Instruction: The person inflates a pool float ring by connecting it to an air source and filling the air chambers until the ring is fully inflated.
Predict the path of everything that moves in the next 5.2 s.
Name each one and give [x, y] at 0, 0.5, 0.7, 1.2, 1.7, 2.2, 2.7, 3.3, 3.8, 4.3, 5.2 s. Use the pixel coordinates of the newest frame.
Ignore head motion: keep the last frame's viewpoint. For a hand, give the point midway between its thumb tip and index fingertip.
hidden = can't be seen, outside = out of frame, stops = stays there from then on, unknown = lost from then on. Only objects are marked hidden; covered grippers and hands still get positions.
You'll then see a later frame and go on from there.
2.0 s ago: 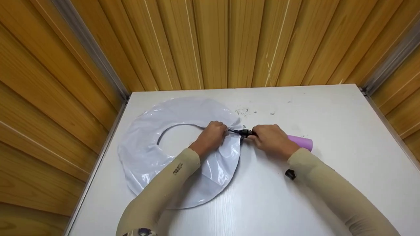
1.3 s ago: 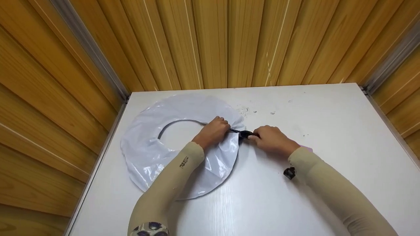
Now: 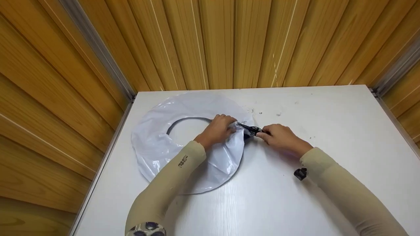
inflatable swim ring: [189, 140] [188, 141] [187, 141] [188, 140] [186, 141] [185, 141] [187, 139] [185, 133] [184, 128] [185, 132] [187, 134]
left hand: [241, 128] [237, 130] [235, 132] [239, 125] [239, 128] [237, 128] [239, 126] [224, 146] [218, 143] [234, 143] [249, 137]
right hand: [264, 139] [263, 139] [263, 138] [263, 136] [263, 139] [260, 134] [261, 133] [258, 140] [256, 144] [256, 143] [258, 139]

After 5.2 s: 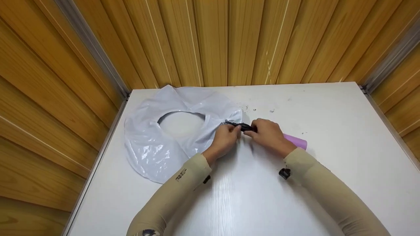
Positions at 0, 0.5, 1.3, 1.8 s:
right hand: [252, 135] [251, 135] [274, 135] unknown

